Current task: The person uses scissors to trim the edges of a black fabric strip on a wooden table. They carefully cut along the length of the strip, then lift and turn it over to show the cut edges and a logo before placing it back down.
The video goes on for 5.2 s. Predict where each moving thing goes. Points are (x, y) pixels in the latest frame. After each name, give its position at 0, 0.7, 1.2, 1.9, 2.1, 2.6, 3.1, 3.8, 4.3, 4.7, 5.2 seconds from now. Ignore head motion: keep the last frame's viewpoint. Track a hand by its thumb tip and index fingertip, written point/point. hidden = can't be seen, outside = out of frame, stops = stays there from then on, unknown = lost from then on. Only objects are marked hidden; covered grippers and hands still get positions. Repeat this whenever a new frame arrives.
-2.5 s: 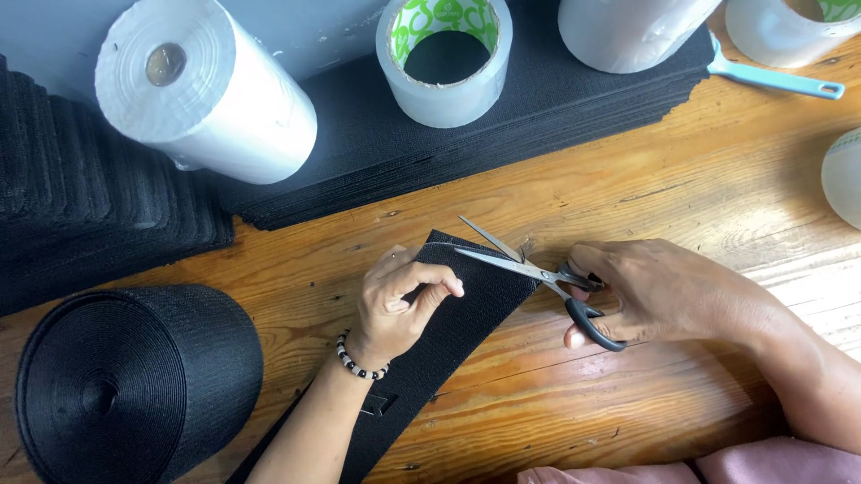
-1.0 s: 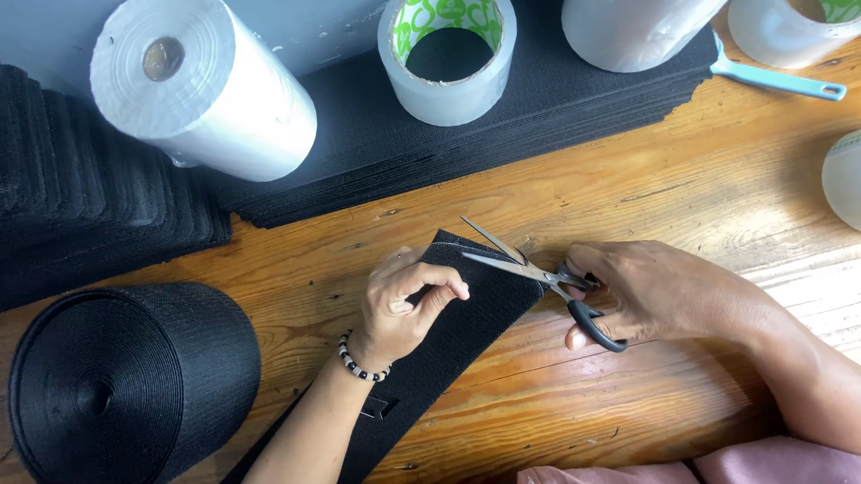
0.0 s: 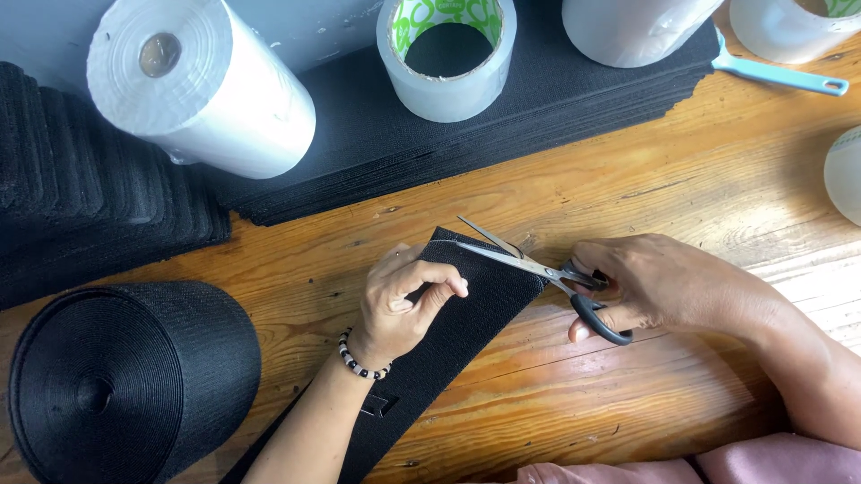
right hand: (571, 341)/(595, 296) (569, 341)/(591, 292) (571, 337)/(594, 294) (567, 340)/(587, 290) (567, 339)/(588, 290) (564, 341)/(586, 290) (565, 337)/(586, 289) (563, 340)/(584, 289) (561, 337)/(583, 289) stops

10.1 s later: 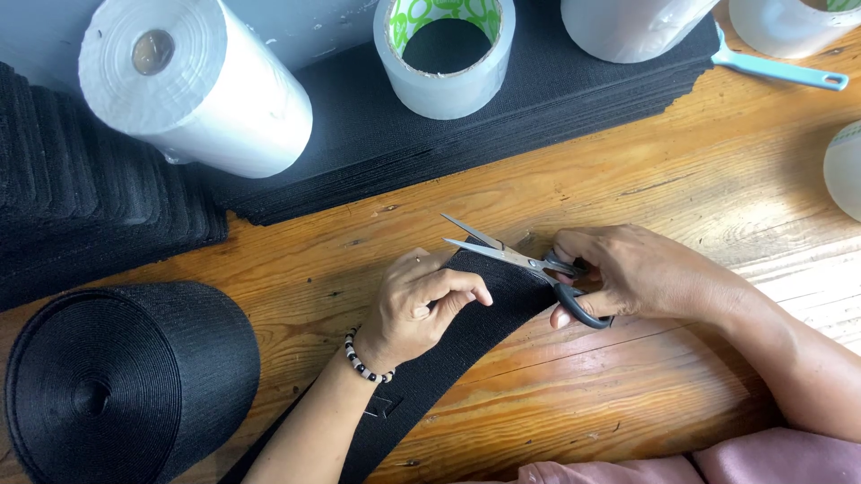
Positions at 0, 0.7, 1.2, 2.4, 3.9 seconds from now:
black-handled scissors: (534, 263) (531, 264) (528, 263) (525, 261) (584, 207)
right hand: (553, 328)/(570, 282) (551, 325)/(566, 281) (544, 328)/(569, 281) (543, 322)/(562, 279) (555, 248)/(579, 241)

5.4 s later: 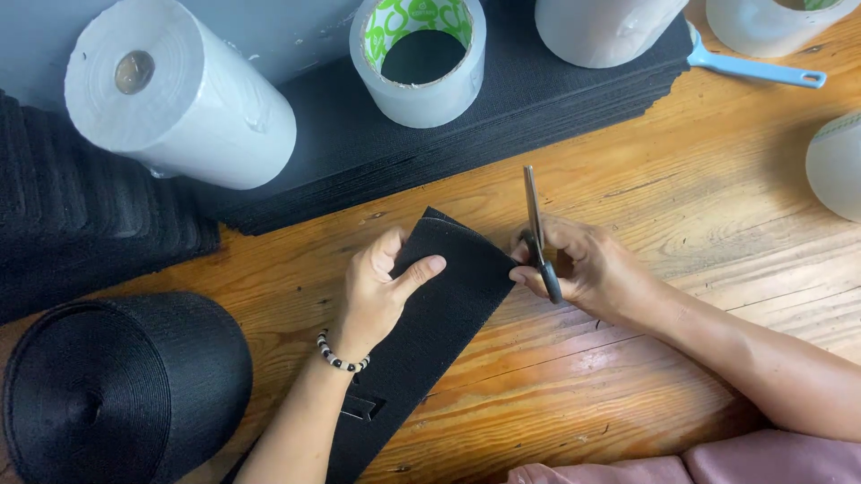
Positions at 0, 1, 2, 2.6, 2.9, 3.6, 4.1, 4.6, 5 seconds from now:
black-handled scissors: (540, 246) (534, 238) (554, 221) (541, 245) (539, 247) (536, 240) (545, 260) stops
black fabric strip: (404, 350) (405, 348) (408, 353) (407, 354) (407, 355) (408, 355) (413, 367) stops
left hand: (444, 254)/(432, 251) (423, 246)/(404, 227) (449, 265)/(451, 248) (449, 267)/(451, 259) (449, 267)/(451, 261) (451, 265)/(453, 261) (460, 279)/(465, 276) (460, 277)/(465, 271) (459, 275)/(461, 269)
right hand: (505, 271)/(515, 258) (516, 276)/(527, 266) (527, 265)/(543, 259) (521, 276)/(534, 269) (522, 280)/(538, 271) (523, 275)/(539, 269) (563, 330)/(584, 288) (572, 328)/(595, 285) (572, 329)/(594, 289)

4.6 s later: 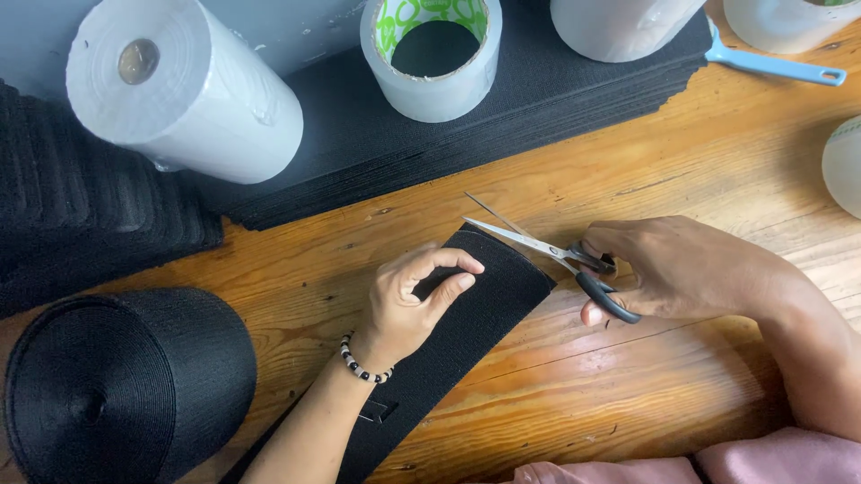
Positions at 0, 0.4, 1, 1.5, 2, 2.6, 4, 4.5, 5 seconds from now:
black-handled scissors: (561, 254) (561, 258) (556, 269) (556, 268) (553, 270) (549, 269) (542, 267) stops
right hand: (582, 328)/(606, 284) (583, 329)/(605, 289) (579, 338)/(603, 292) (584, 339)/(602, 292) (578, 343)/(602, 296) (576, 341)/(606, 289) (568, 337)/(597, 289) (566, 333)/(588, 289) (560, 334)/(592, 287)

